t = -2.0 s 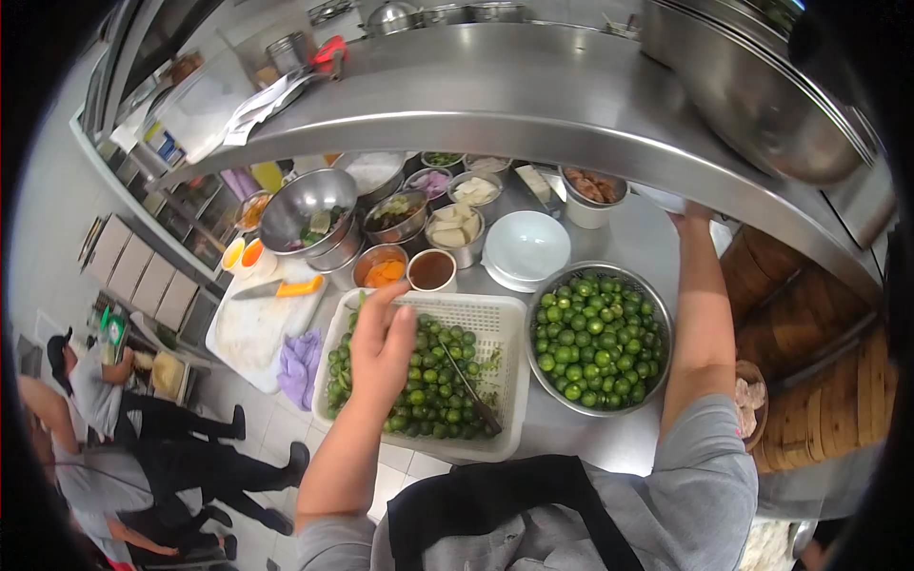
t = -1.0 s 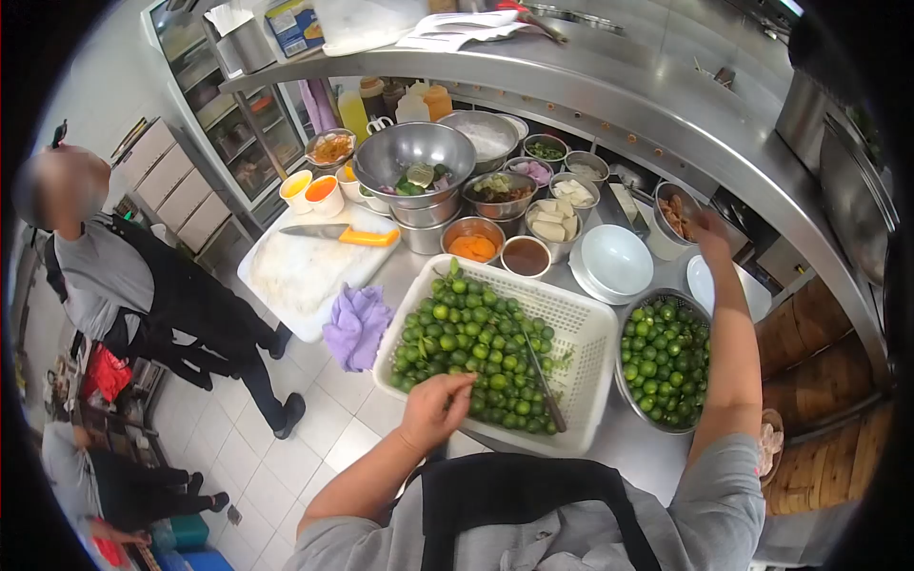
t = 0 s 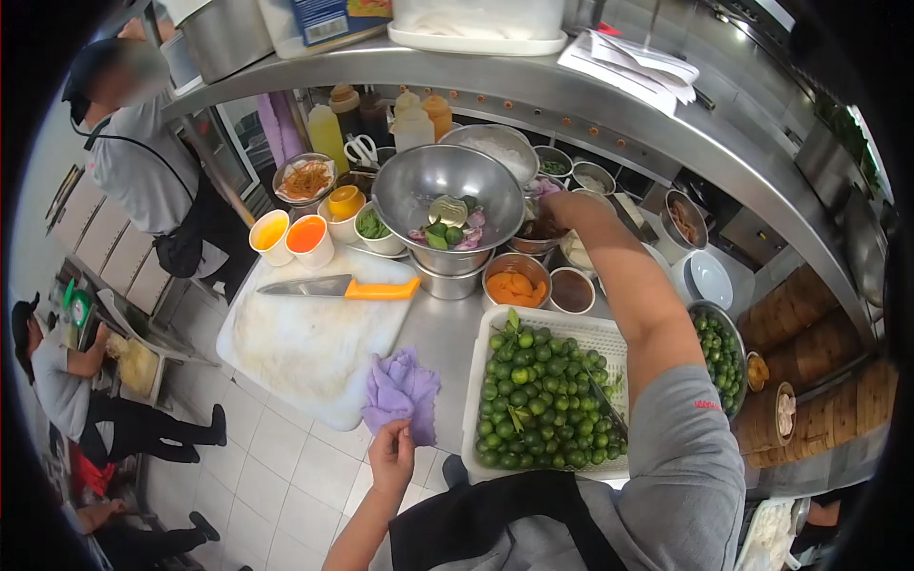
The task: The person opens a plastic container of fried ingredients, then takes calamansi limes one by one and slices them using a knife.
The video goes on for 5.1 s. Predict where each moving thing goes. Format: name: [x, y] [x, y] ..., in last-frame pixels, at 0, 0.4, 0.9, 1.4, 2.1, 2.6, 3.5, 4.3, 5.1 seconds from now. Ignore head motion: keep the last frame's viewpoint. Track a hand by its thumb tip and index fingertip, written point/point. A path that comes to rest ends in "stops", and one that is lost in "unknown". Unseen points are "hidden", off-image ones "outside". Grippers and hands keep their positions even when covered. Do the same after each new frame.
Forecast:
blue-labelled plastic tub of utensils: [328, 24] [328, 24] [328, 24] [328, 24] [328, 24] [328, 24] [328, 24] [328, 24] [185, 110]
purple cloth: [401, 395] [401, 395] [401, 395] [401, 395] [401, 395] [401, 395] [401, 395] [370, 383] [376, 406]
left hand: [407, 426]/[407, 421] [411, 440]/[412, 433] [413, 456]/[413, 449] [415, 460]/[417, 455] [398, 456]/[400, 453] [382, 393]/[379, 384] [392, 328]/[406, 325] [339, 281]/[335, 268] [106, 147]/[82, 129]
right hand: [556, 223]/[548, 211] [560, 199]/[555, 190] [555, 177]/[550, 181] [543, 200]/[542, 191] [694, 201]/[700, 201] [674, 194]/[676, 193] [193, 122]/[218, 96] [384, 388]/[387, 366] outside

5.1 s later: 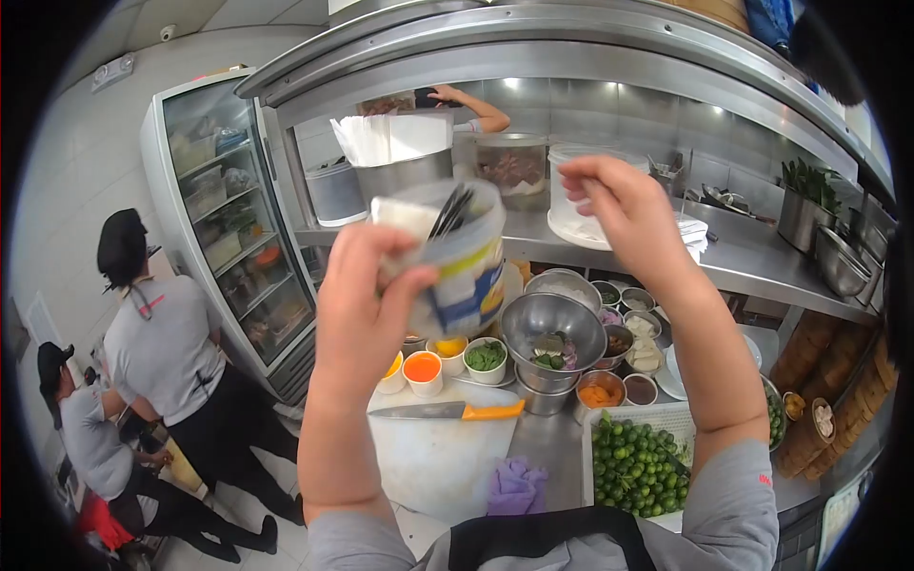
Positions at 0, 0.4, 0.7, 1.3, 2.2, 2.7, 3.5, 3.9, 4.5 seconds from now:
clear plastic container of fried strips: [511, 167] [495, 167] [493, 168] [480, 179] [441, 278] [468, 420] [512, 465] [523, 507] [547, 460]
white round container lid: [511, 138] [491, 141] [482, 143] [462, 146] [415, 231] [494, 406] [540, 458] [551, 512] [582, 449]
blue-labelled plastic tub of utensils: [447, 260] [431, 434] [431, 451] stops
left hand: [422, 269]/[404, 242] [431, 461]/[419, 453] [435, 483]/[422, 475] [396, 349]/[400, 330] [363, 302]/[451, 283] [443, 449]/[431, 379] [488, 487]/[487, 417] [491, 468]/[554, 455] [495, 485]/[542, 446]
right hand: [587, 183]/[568, 167] [485, 147]/[487, 127] [485, 151]/[500, 137] [473, 156]/[491, 155] [464, 248]/[485, 227] [487, 420]/[477, 344] [546, 485]/[527, 397] [586, 538]/[518, 517] [572, 472]/[563, 390]

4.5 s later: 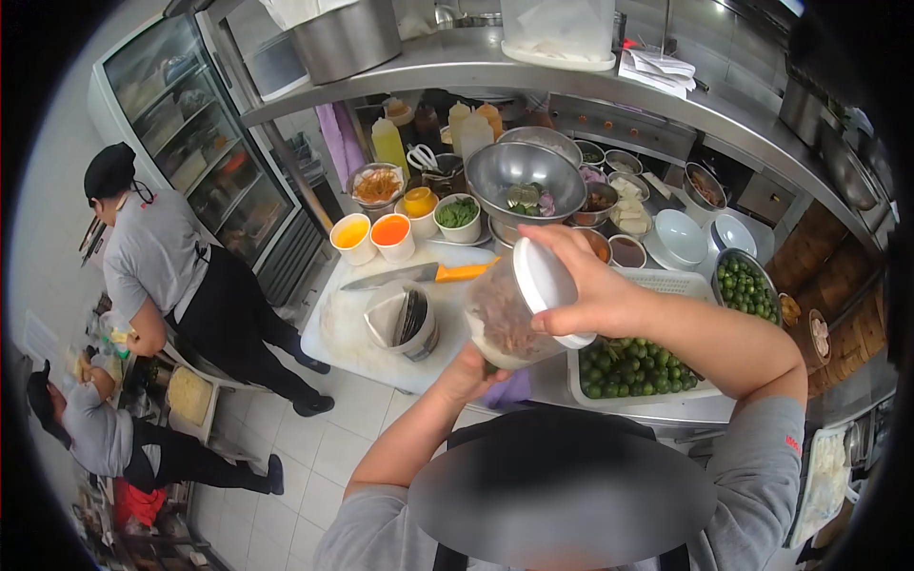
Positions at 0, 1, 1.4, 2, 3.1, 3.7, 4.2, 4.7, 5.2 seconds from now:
clear plastic container of fried strips: [514, 311] [543, 376] [545, 364] [567, 357] [705, 243] [709, 211] [699, 209] [703, 220] [675, 239]
white round container lid: [551, 291] [595, 312] hidden hidden [705, 279] [711, 242] [699, 240] [710, 251] [700, 300]
handful of fried strips: hidden hidden hidden hidden [687, 206] [704, 176] [714, 187] [704, 187] [704, 187]
green calamansi lime: hidden hidden hidden [510, 383] [669, 285] [684, 246] [675, 244] [679, 264] [642, 320]
left hand: [455, 343]/[515, 301] [477, 340]/[523, 330] [504, 363]/[509, 364] [526, 351]/[538, 358] [674, 249]/[678, 255] [685, 220]/[687, 222] [676, 217]/[678, 219] [678, 228]/[682, 233] [632, 269]/[650, 271]
right hand: [544, 325]/[528, 224] [644, 296]/[591, 284] [598, 334]/[562, 326] [591, 364]/[568, 340] [729, 204]/[716, 191] [731, 168]/[723, 162] [734, 162]/[731, 157] [720, 143]/[723, 139] [720, 240]/[706, 224]

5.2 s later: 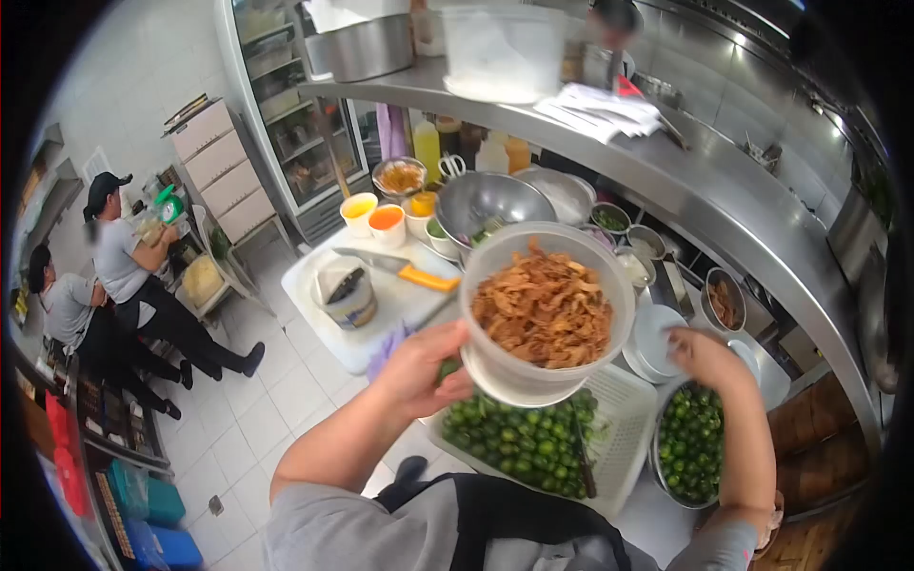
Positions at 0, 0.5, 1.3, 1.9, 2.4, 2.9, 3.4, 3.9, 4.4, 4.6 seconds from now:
clear plastic container of fried strips: [544, 311] [338, 69] [438, 39] [465, 38] [464, 40] [463, 43] [463, 43] hidden hidden hidden
white round container lid: [523, 388] [337, 111] [448, 65] [481, 61] [451, 57] [411, 54] [359, 54] hidden hidden hidden
blue-labelled plastic tub of utensils: [344, 293] [344, 293] [344, 293] [344, 293] [344, 293] [344, 290] [302, 176] [430, 45] stops
purple cloth: [388, 351] [388, 351] [388, 351] [388, 351] [388, 351] [388, 351] [388, 351] [388, 351] [411, 359] [415, 367]
green calamansi lime: [447, 370] [294, 131] hidden hidden hidden hidden hidden hidden [398, 248] [414, 318]
left hand: [464, 316]/[489, 330] [296, 90]/[307, 96] [423, 55]/[440, 50] [459, 52]/[472, 47] [359, 87]/[375, 63] [324, 319]/[316, 295] [259, 188]/[252, 169] [408, 18]/[401, 9] [399, 217]/[405, 225] [409, 307]/[421, 309]
right hand: [675, 355]/[669, 330] [448, 407]/[461, 363] [470, 488]/[492, 451] [475, 503]/[499, 467] [413, 443]/[421, 404] [346, 341]/[349, 305] [372, 373]/[386, 332] [425, 453]/[447, 418] [375, 379]/[377, 353] [373, 384]/[378, 370]

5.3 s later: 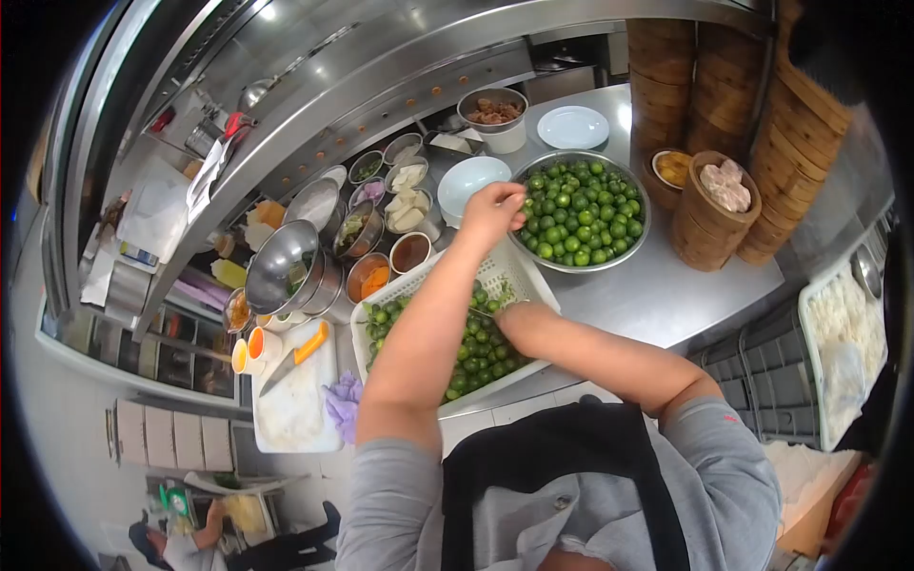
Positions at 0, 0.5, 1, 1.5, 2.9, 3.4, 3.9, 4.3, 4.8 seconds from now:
small dark-handled knife: [485, 295] [476, 269] [479, 260] [458, 299] [486, 275] [474, 282] [468, 297] [474, 300] [486, 277]
green calamansi lime: hidden hidden [469, 285] [448, 300] hidden hidden hidden hidden hidden
left hand: [521, 196]/[521, 189] [427, 281]/[425, 275] [471, 289]/[466, 278] [445, 299]/[445, 280] [476, 296]/[472, 291] [469, 300]/[478, 282] [456, 290]/[457, 278] [457, 290]/[456, 281] [451, 285]/[450, 277]
right hand: [518, 329]/[512, 322] [492, 286]/[489, 270] [485, 267]/[473, 264] [462, 312]/[452, 291] [485, 288]/[480, 279] [475, 295]/[467, 283] [472, 302]/[460, 283] [476, 298]/[464, 279] [483, 288]/[474, 268]

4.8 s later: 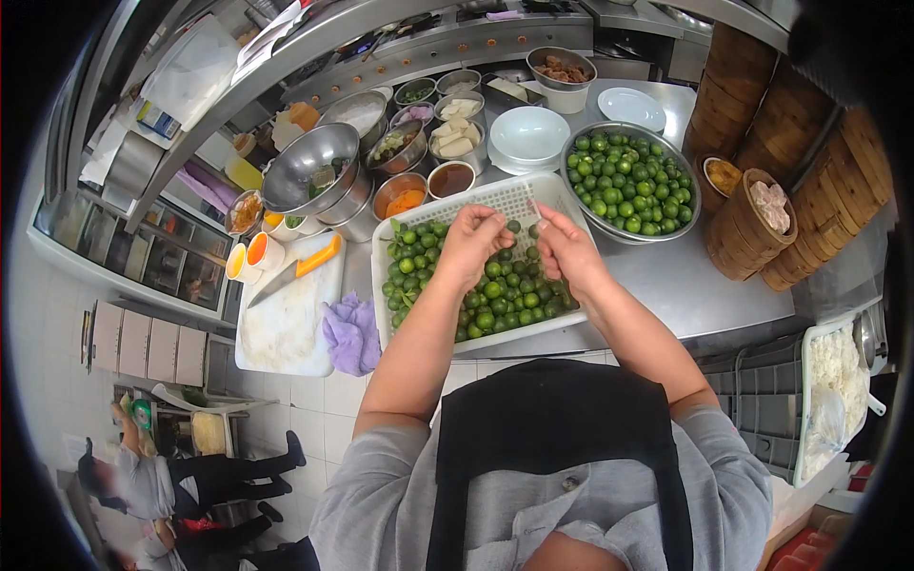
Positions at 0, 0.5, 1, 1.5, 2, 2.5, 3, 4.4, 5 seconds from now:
small dark-handled knife: [540, 217] [551, 236] [526, 252] [532, 252] [542, 253] [518, 237] [553, 239] [552, 269] [554, 268]
left hand: [502, 216]/[502, 209] [541, 247]/[537, 243] [498, 212]/[505, 211] [502, 214]/[505, 210] [488, 210]/[496, 208] [496, 213]/[495, 208] [484, 207]/[483, 204] [520, 223]/[524, 226] [521, 229]/[532, 224]
right hand: [538, 226]/[529, 206] [545, 225]/[547, 207] [516, 243]/[511, 219] [519, 239]/[513, 212] [527, 229]/[521, 208] [518, 243]/[510, 212] [543, 216]/[534, 197] [529, 228]/[522, 215] [530, 230]/[526, 231]

